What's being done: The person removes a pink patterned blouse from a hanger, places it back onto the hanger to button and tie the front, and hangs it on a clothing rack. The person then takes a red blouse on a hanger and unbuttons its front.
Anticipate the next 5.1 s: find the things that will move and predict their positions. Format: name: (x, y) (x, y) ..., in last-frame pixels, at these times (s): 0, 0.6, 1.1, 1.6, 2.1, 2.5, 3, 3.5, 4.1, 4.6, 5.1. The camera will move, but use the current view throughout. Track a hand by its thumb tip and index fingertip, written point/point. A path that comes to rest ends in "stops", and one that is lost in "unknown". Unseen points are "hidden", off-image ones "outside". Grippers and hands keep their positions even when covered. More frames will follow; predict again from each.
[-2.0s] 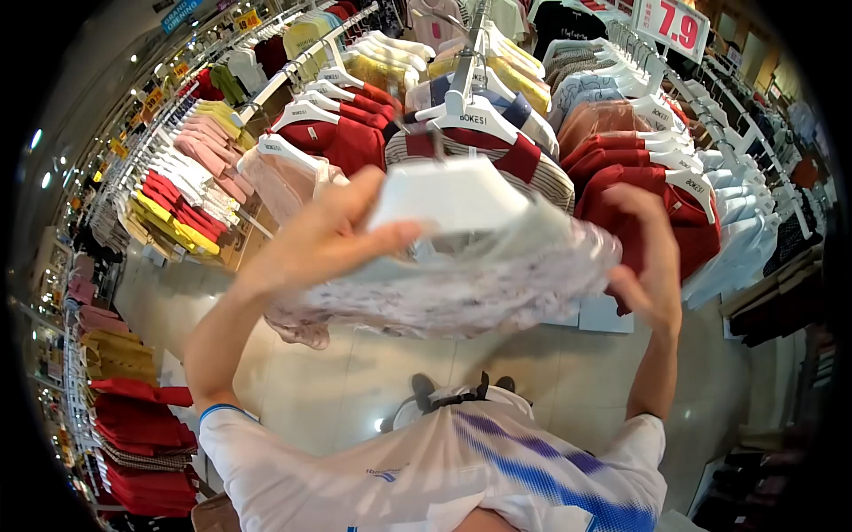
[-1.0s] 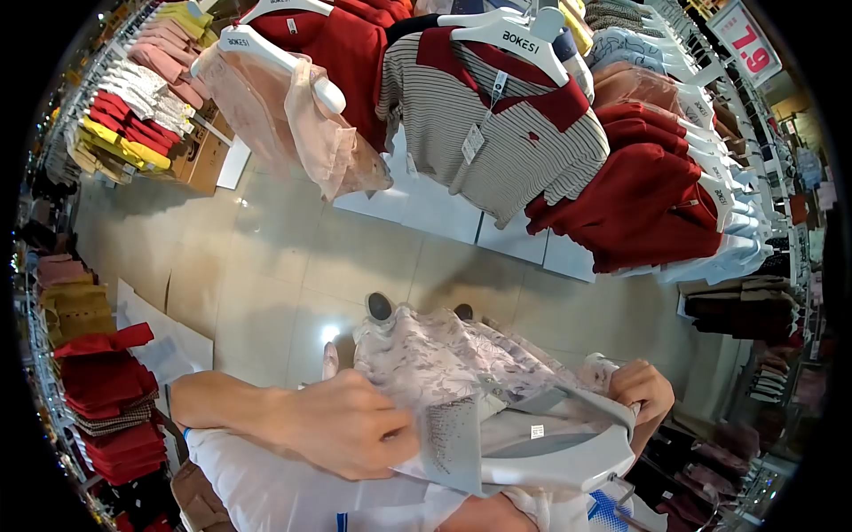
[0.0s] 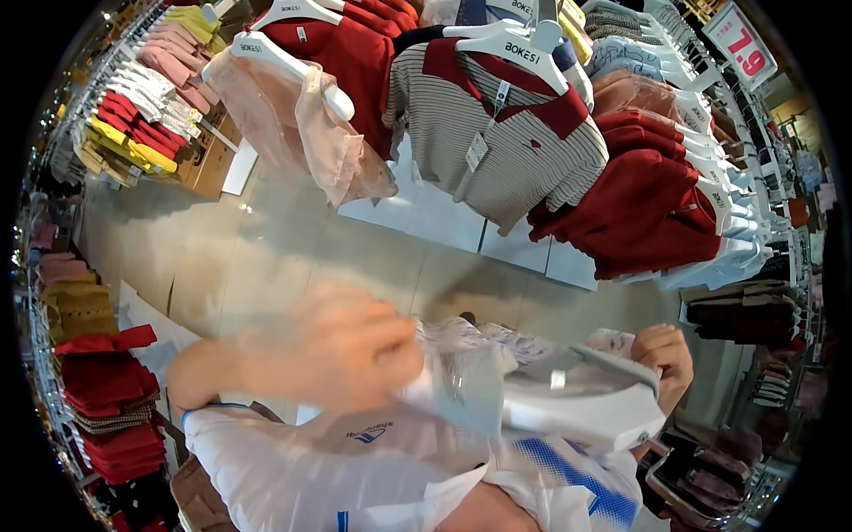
floral blouse with grey collar on a white hanger: (513, 379) (527, 371) (498, 333) (514, 278) (529, 238) (512, 246) (553, 228) (543, 225) (532, 204) (526, 169) (481, 151)
left hand: (384, 382)/(383, 353) (370, 382)/(363, 353) (348, 309)/(348, 274) (375, 260)/(382, 229) (397, 194)/(400, 174) (388, 204)/(393, 175) (364, 208)/(373, 200) (430, 257)/(426, 220) (407, 296)/(411, 272) (388, 305)/(387, 283) (361, 289)/(370, 281)
right hand: (642, 398)/(636, 371) (642, 390)/(642, 359) (601, 358)/(612, 332) (636, 291)/(663, 235) (647, 213)/(690, 165) (628, 218)/(636, 187) (689, 225)/(702, 222) (698, 260)/(711, 254) (715, 214)/(723, 201) (731, 182)/(725, 149) (723, 145)/(721, 114)

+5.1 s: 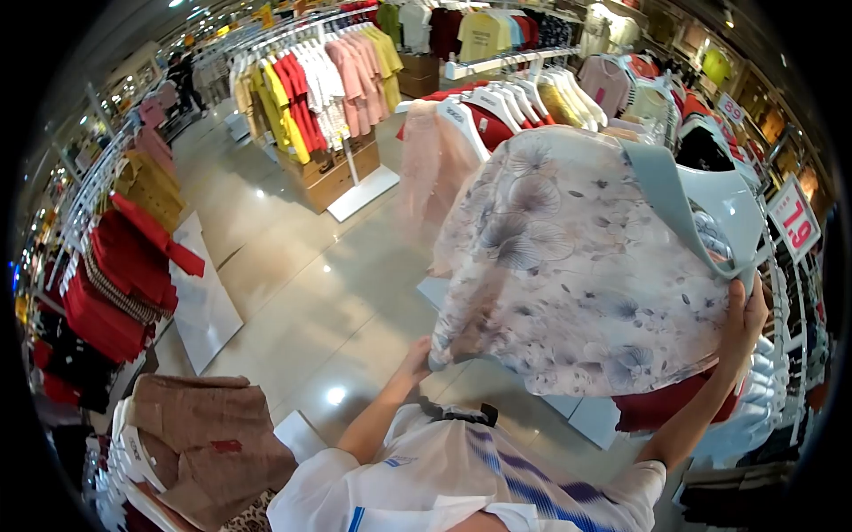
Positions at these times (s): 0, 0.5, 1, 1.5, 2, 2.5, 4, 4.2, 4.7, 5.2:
floral blouse with grey collar on a white hanger: (586, 263) (574, 250) (567, 276) (557, 315) (484, 339) (485, 343) (506, 324) (487, 328) (529, 319) (592, 309)
left hand: (435, 339)/(444, 338) (421, 353)/(425, 352) (426, 350)/(426, 356) (381, 307)/(379, 303) (475, 338)/(469, 314) (449, 332)/(429, 320) (476, 302)/(481, 285) (458, 309)/(448, 304) (482, 344)/(476, 328) (616, 334)/(602, 318)
right hand: (735, 278)/(741, 261) (726, 257)/(731, 244) (704, 268)/(712, 253) (653, 308)/(673, 287) (546, 332)/(568, 307) (578, 345)/(581, 327) (542, 395)/(547, 394) (539, 398)/(550, 403) (545, 366)/(553, 353) (605, 402)/(634, 370)

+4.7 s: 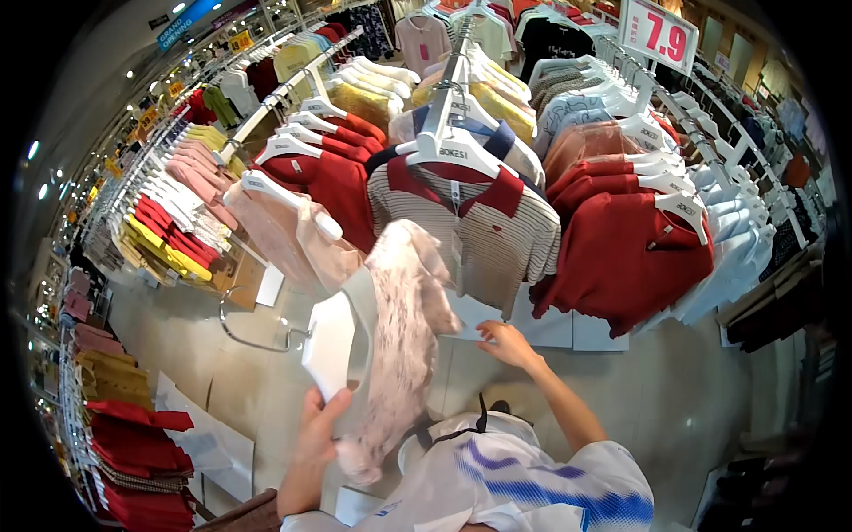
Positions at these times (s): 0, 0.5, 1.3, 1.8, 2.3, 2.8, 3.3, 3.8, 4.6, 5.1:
floral blouse with grey collar on a white hanger: (389, 339) (434, 298) (470, 273) (453, 256) (458, 241) (460, 246) (462, 255) (460, 274) (458, 272) (459, 266)
left hand: (348, 391)/(347, 375) (484, 303)/(461, 294) (388, 238)/(366, 219) (370, 216)/(363, 206) (376, 216)/(356, 197) (397, 264)/(392, 250) (400, 307)/(396, 315) (379, 309)/(389, 306) stops
right hand: (478, 346)/(480, 328) (518, 375)/(528, 328) (561, 250)/(568, 234) (526, 223)/(533, 205) (543, 238)/(555, 220) (530, 286)/(532, 279) (522, 317)/(520, 320) (533, 319)/(527, 313) (530, 318)/(525, 311) (524, 318)/(516, 315)

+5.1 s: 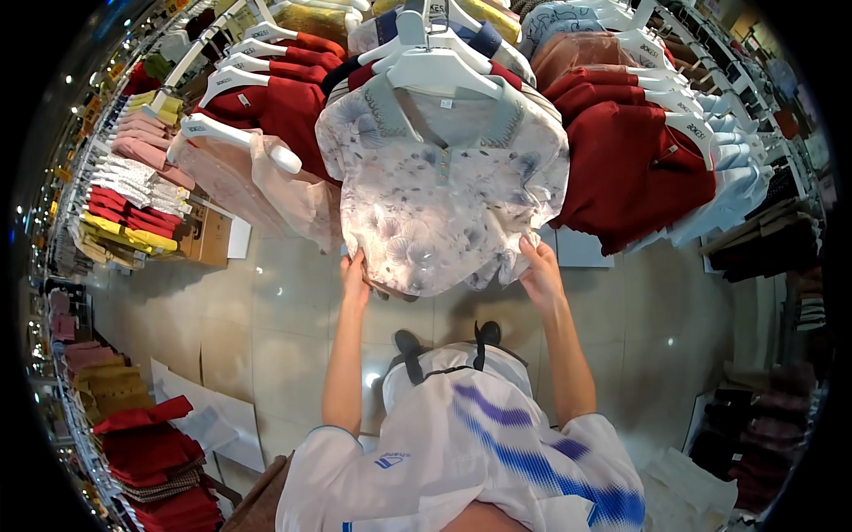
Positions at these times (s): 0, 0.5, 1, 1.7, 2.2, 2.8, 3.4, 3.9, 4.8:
floral blouse with grey collar on a white hanger: (443, 184) (464, 172) (469, 177) (466, 177) (464, 177) (467, 183) (466, 185) (466, 182) (436, 147)
left hand: (361, 247)/(364, 242) (479, 254)/(467, 246) (467, 243)/(464, 241) (476, 255)/(468, 249) (465, 238)/(457, 240) (480, 245)/(476, 237) (483, 246)/(488, 253) (479, 245)/(482, 250) (346, 308)/(346, 313)
right hand: (525, 239)/(515, 235) (512, 246)/(494, 242) (524, 247)/(509, 249) (512, 252)/(496, 258) (511, 252)/(512, 260) (524, 250)/(518, 255) (526, 242)/(513, 253) (515, 260)/(513, 262) (519, 227)/(521, 230)

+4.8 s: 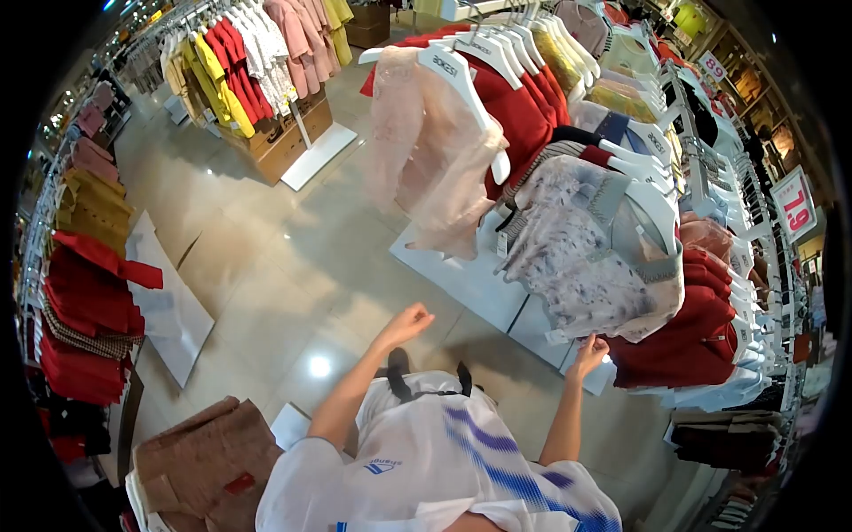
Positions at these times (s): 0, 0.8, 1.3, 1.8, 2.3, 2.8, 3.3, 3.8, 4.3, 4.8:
sheer pink blouse on a white hanger: (433, 149) (434, 140) (434, 146) (430, 155) (445, 151) (441, 152) (444, 151) (451, 160) (446, 154) (444, 160)
left hand: (434, 318)/(427, 322) (403, 46)/(392, 29) (405, 69)/(407, 62) (405, 68)/(402, 60) (406, 73)/(414, 64) (396, 77)/(407, 66) (395, 79)/(404, 57) (398, 76)/(403, 58) (390, 81)/(396, 45) (408, 122)/(416, 116)
right hand: (596, 334)/(595, 337) (492, 166)/(501, 160) (492, 144)/(493, 148) (474, 93)/(474, 83) (496, 146)/(511, 128) (491, 122)/(502, 115) (499, 127)/(514, 112) (484, 184)/(508, 181) (449, 165)/(455, 167) (441, 152)/(452, 145)

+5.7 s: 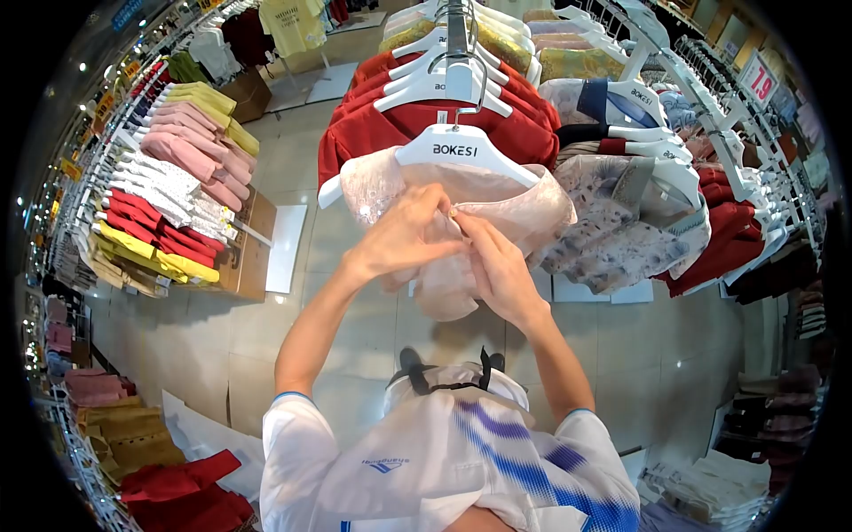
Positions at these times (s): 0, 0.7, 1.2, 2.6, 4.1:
sheer pink blouse on a white hanger: (455, 215) (456, 230) (459, 235) (456, 234) (450, 231)
left hand: (456, 237)/(446, 208) (446, 230)/(444, 217) (428, 237)/(432, 227) (442, 239)/(445, 233) (441, 227)/(439, 218)
right hand: (477, 247)/(460, 213) (464, 237)/(462, 215) (473, 236)/(472, 224) (467, 231)/(467, 220) (454, 221)/(456, 213)

